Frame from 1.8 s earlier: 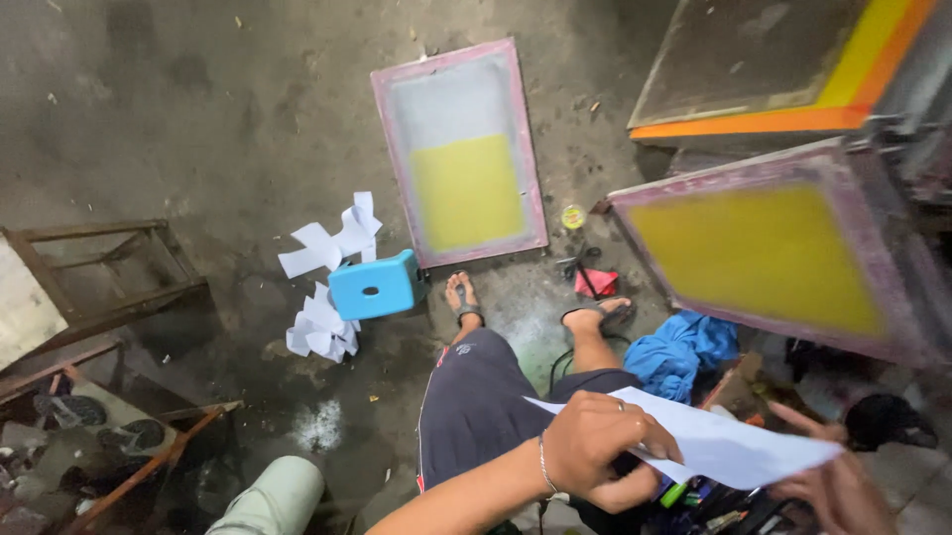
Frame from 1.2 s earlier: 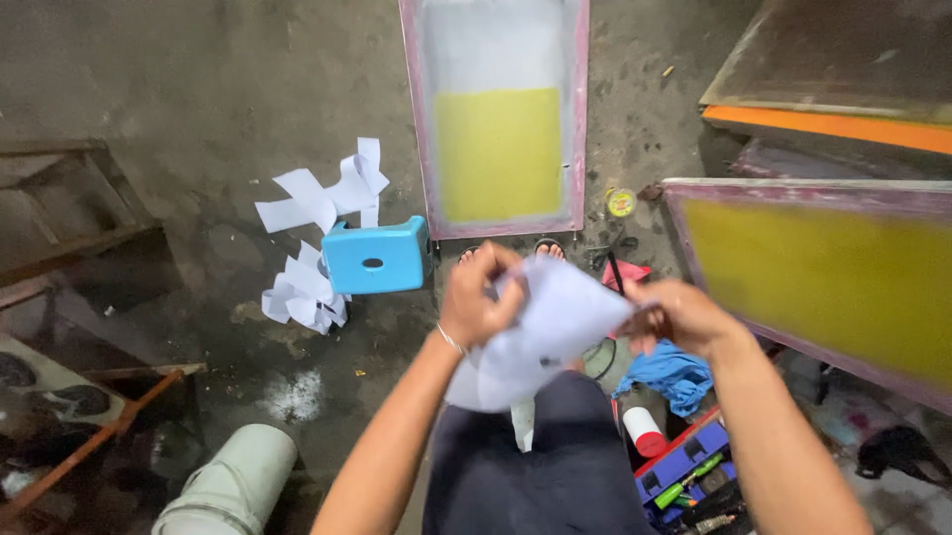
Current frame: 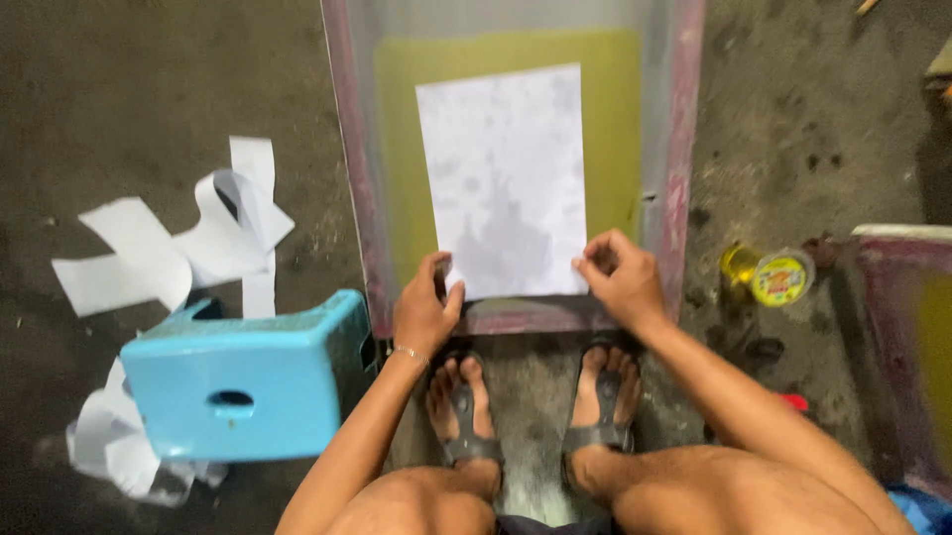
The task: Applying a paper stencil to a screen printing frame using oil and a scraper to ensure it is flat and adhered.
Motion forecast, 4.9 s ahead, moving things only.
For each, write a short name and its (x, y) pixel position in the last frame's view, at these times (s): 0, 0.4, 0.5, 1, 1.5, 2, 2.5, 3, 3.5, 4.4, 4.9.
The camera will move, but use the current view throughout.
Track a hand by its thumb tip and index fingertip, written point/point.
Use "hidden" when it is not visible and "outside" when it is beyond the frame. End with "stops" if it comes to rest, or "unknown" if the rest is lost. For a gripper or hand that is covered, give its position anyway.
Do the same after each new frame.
white paper stencil sheet: (506, 184) (513, 197) (511, 191) (513, 193) (518, 183) (454, 69) (292, 84) (254, 110) (242, 134) (332, 166) (288, 162)
plastic oil cup with yellow lid: (768, 275) (768, 275) (768, 275) (773, 271) (782, 278) (779, 291) (588, 190) (533, 121) (517, 127) (519, 280) (511, 204)
left hand: (460, 289)/(447, 258) (461, 293)/(434, 244) (460, 291)/(433, 245) (460, 305)/(451, 243) (465, 293)/(472, 275) (286, 70)/(296, 67) (160, 17)/(182, 22) (119, 58)/(152, 66) (142, 89)/(178, 90) (290, 118)/(274, 177) (237, 123)/(261, 167)
right hand: (578, 265)/(592, 257) (714, 310)/(752, 324) (722, 301)/(794, 310) (735, 259)/(789, 257) (748, 270)/(803, 260) (731, 282)/(791, 257) (572, 223)/(595, 161) (547, 147)/(534, 88) (526, 161)/(518, 102) (543, 287)/(523, 251) (528, 219)/(525, 168)

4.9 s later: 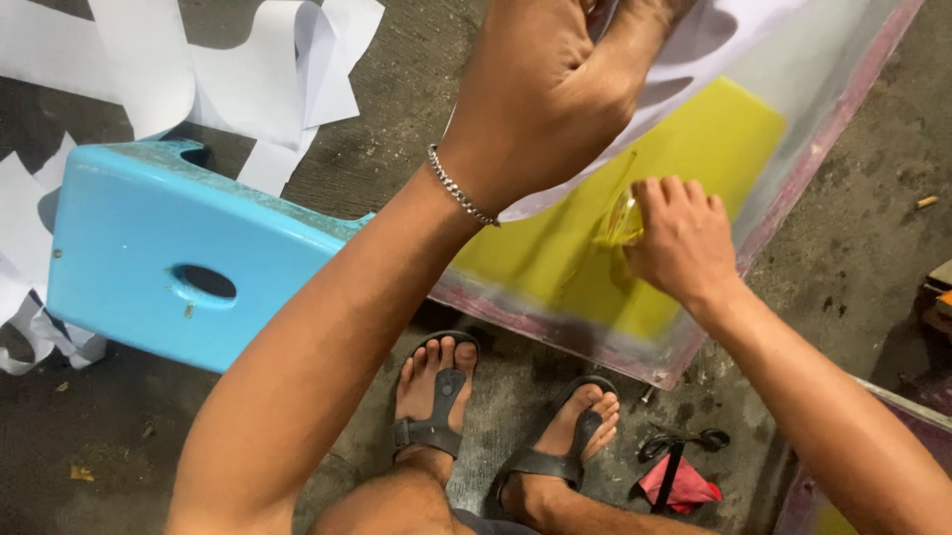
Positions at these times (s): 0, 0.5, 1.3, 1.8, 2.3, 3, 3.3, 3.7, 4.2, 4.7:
white paper stencil sheet: (684, 67) (688, 65) (731, 82) (884, 150) (853, 239) (592, 198) (590, 200) (592, 195) (573, 182) (564, 172)
plastic oil cup with yellow lid: (626, 220) (637, 183) (677, 254) (831, 345) (822, 351) stops
left hand: outside/(623, 49) outside/(639, 46) (777, 4)/(731, 49) outside outside (503, 260)/(506, 244) (497, 259)/(499, 236) (501, 257)/(504, 229) (486, 262)/(483, 230) (474, 250)/(472, 214)
right hand: (617, 240)/(642, 191) (652, 203)/(651, 154) (648, 270)/(680, 229) (797, 326)/(841, 344) (763, 317)/(651, 338) (645, 260)/(647, 260) (638, 264)/(656, 254) (638, 258)/(652, 249) (794, 397)/(787, 394) (666, 484)/(675, 483)

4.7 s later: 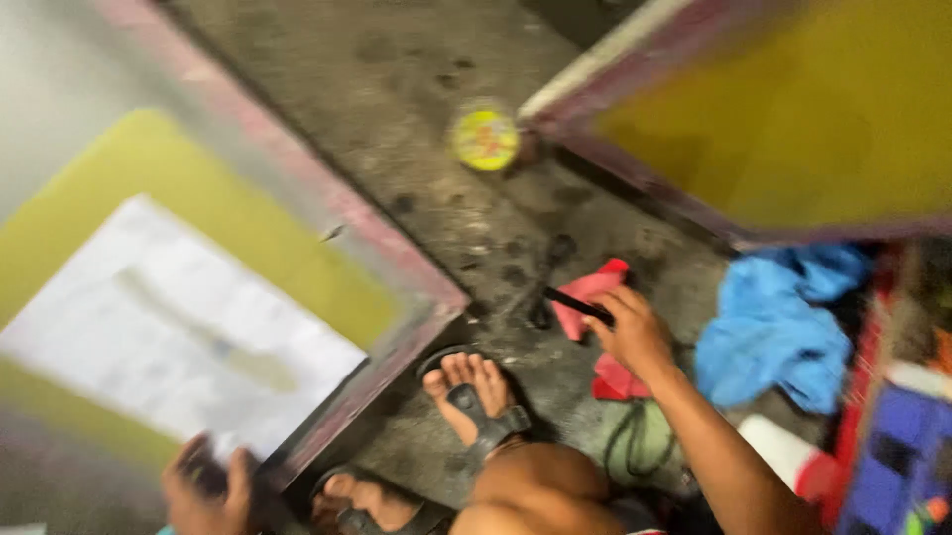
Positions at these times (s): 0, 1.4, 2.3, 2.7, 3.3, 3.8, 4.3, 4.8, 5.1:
thin black scraper strip: (579, 306) (154, 274) (132, 304) (116, 380) (171, 393) (245, 436) (250, 424) (235, 421) (173, 302)
left hand: (237, 449)/(199, 437) (333, 407)/(300, 371) (332, 410)/(301, 375) (310, 423)/(292, 391) (312, 445)/(270, 430) (314, 458)/(266, 448) (314, 458)/(264, 453) (317, 457)/(270, 452) (312, 457)/(272, 452)
right hand: (589, 319)/(594, 307) (199, 302)/(158, 264) (197, 319)/(132, 294) (190, 357)/(126, 373) (228, 358)/(180, 386) (288, 392)/(253, 423) (300, 379)/(251, 413) (283, 378)/(236, 408) (247, 292)/(185, 302)

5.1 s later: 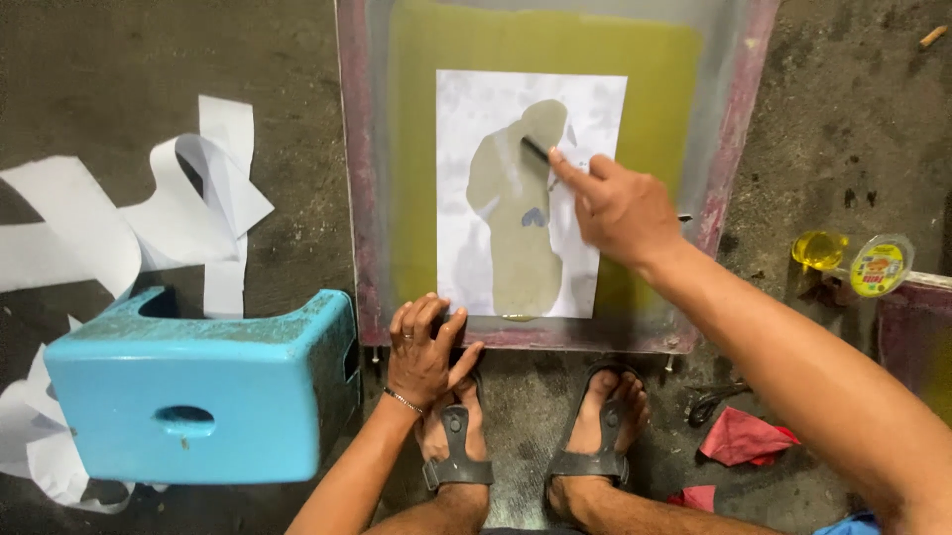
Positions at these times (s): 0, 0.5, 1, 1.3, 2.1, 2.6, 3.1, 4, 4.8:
white paper stencil sheet: (524, 196) (526, 197) (534, 189) (530, 192) (539, 176) (544, 166) (542, 168) (533, 182) (532, 187)
thin black scraper strip: (544, 155) (639, 74) (605, 94) (560, 82) (637, 74) (639, 64) (637, 59) (617, 244) (612, 242)
left hand: (481, 344)/(462, 313) (490, 168)/(479, 124) (485, 139)/(489, 60) (490, 134)/(488, 71) (479, 88)/(460, 91) (479, 87)/(459, 89) (480, 87)/(458, 89) (464, 269)/(443, 281) (466, 274)/(442, 282)
right hand: (582, 194)/(547, 161) (614, 113)/(646, 90) (593, 105)/(593, 68) (561, 114)/(572, 72) (632, 91)/(656, 104) (635, 79)/(658, 92) (636, 78)/(660, 92) (606, 251)/(628, 257) (608, 249)/(631, 258)

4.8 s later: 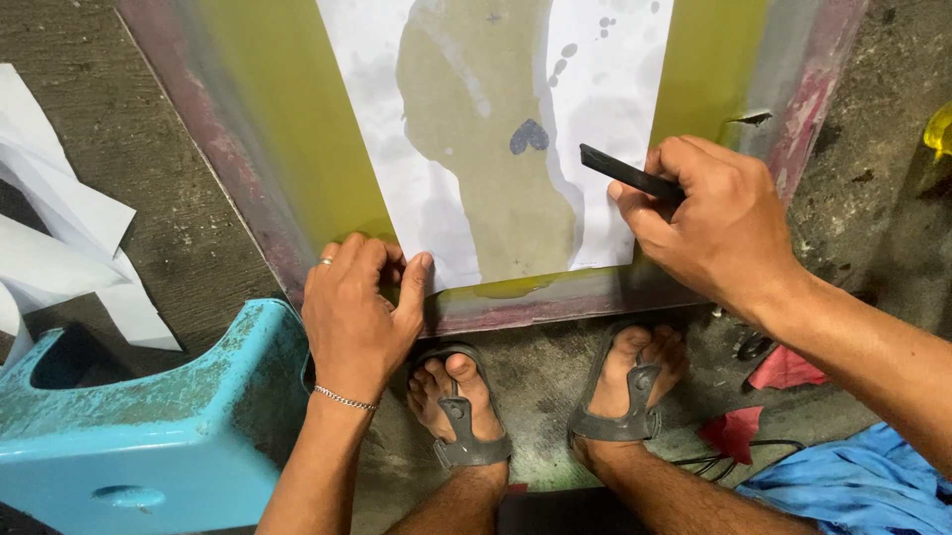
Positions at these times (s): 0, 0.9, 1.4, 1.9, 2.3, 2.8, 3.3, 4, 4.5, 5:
thin black scraper strip: (632, 175) (671, 118) (464, 78) (503, 64) outside (422, 171) (456, 68) (531, 109) (525, 188) (529, 200)
left hand: (424, 257)/(395, 274) (432, 260)/(392, 225) (492, 254)/(474, 202) (464, 203)/(451, 145) (368, 63)/outside (358, 60)/outside (360, 61)/outside (356, 62)/outside (355, 63)/outside (374, 77)/outside
right hand: (626, 187)/(664, 199) (685, 140)/(673, 120) (503, 132)/(490, 111) (524, 115)/(524, 83) (574, 48)/(570, 4) (463, 193)/(451, 181) (513, 117)/(474, 81) (526, 178)/(521, 150) (511, 222)/(501, 188) (543, 231)/(543, 201)

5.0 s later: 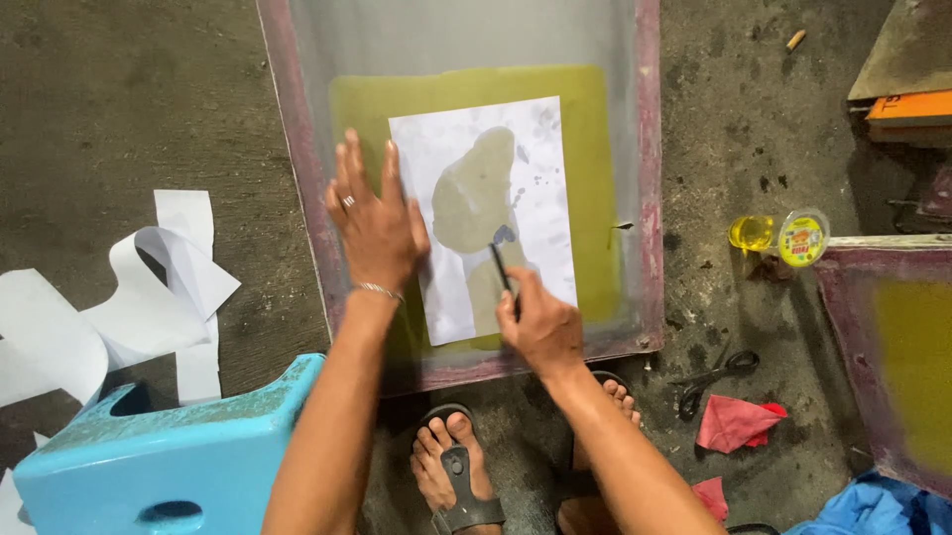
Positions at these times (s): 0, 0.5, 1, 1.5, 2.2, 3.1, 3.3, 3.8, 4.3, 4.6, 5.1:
plastic oil cup with yellow lid: (784, 236) (784, 236) (784, 236) (784, 236) (784, 236) (786, 230) (793, 218) (579, 210) (586, 214) (747, 221) (761, 237)
thin black scraper strip: (504, 276) (694, 247) (513, 321) (537, 277) (528, 230) hidden hidden (617, 213) (603, 226) (626, 252) (658, 291)
left hand: (416, 206)/(399, 149) (498, 276)/(468, 219) (497, 276)/(469, 219) (493, 274)/(468, 218) (488, 275)/(465, 220) (531, 182)/(569, 189) (529, 183)/(563, 187) (519, 198)/(522, 203) (529, 194)/(535, 192) (524, 207)/(543, 184) (481, 212)/(486, 178)
right hand: (515, 297)/(513, 276) (666, 242)/(683, 244) (532, 328)/(516, 314) (551, 289)/(534, 279) (538, 247)/(529, 224) (755, 219)/(818, 230) (751, 213)/(811, 212) (588, 237)/(572, 187) (603, 245)/(593, 183) (703, 233)/(753, 208) (660, 294)/(660, 283)

